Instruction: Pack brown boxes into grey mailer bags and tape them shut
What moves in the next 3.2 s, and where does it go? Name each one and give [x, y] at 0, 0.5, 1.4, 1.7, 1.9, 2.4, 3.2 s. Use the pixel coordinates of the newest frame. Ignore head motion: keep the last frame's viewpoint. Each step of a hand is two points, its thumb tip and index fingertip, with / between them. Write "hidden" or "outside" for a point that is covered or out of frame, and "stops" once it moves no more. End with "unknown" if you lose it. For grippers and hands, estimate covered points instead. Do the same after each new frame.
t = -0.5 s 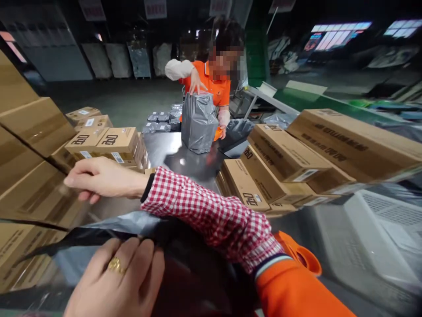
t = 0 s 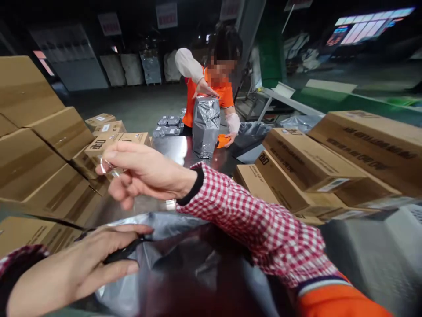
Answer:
grey mailer bag with a box inside: [178, 264] [192, 268] [188, 271] [185, 266] [176, 261] [176, 269] [178, 277]
left hand: [125, 263]/[144, 227] [142, 232]/[144, 235] unknown
right hand: [95, 156]/[108, 164] [180, 247]/[189, 227] [186, 225]/[196, 223] [183, 226]/[193, 223] [201, 209]/[205, 209] outside [299, 243]/[304, 252]

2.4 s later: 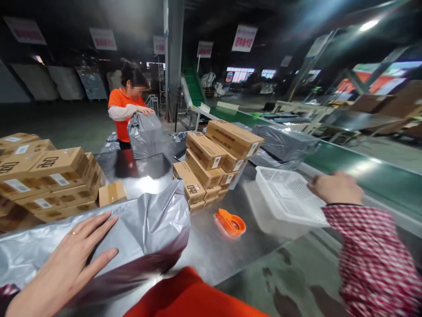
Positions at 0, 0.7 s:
right hand: [291, 169]/[308, 182] [182, 193]/[192, 200]

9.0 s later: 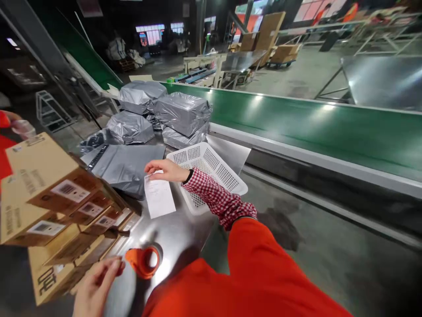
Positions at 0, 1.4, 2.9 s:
white printed paper slip: [159, 195] [138, 222] [137, 222]
left hand: [121, 262]/[122, 261] [133, 250]/[139, 250] [133, 248]/[138, 249]
right hand: [149, 179]/[145, 173] [126, 204]/[117, 193] [128, 201]/[126, 194]

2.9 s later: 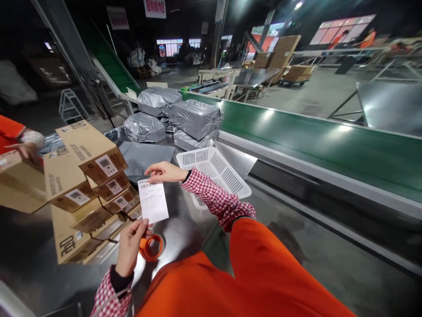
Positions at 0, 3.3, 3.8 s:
left hand: [150, 219]/[151, 224] outside outside
right hand: [148, 181]/[146, 177] outside outside

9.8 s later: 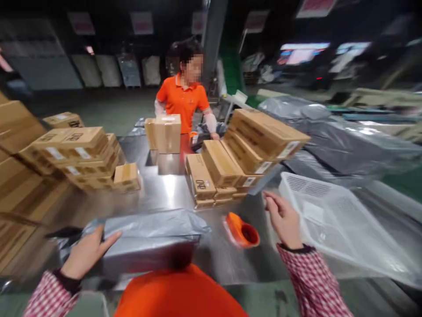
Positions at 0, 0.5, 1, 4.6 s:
grey mailer bag with a box inside: [138, 240] [133, 247] [118, 255] [136, 251]
orange tape dispenser: [242, 231] hidden hidden [141, 226]
left hand: [115, 240]/[109, 237] [113, 234]/[105, 233] [76, 253]/[49, 255] [89, 233]/[93, 231]
right hand: [267, 202]/[261, 196] [137, 259]/[128, 235] [98, 263]/[99, 255] [132, 222]/[145, 222]

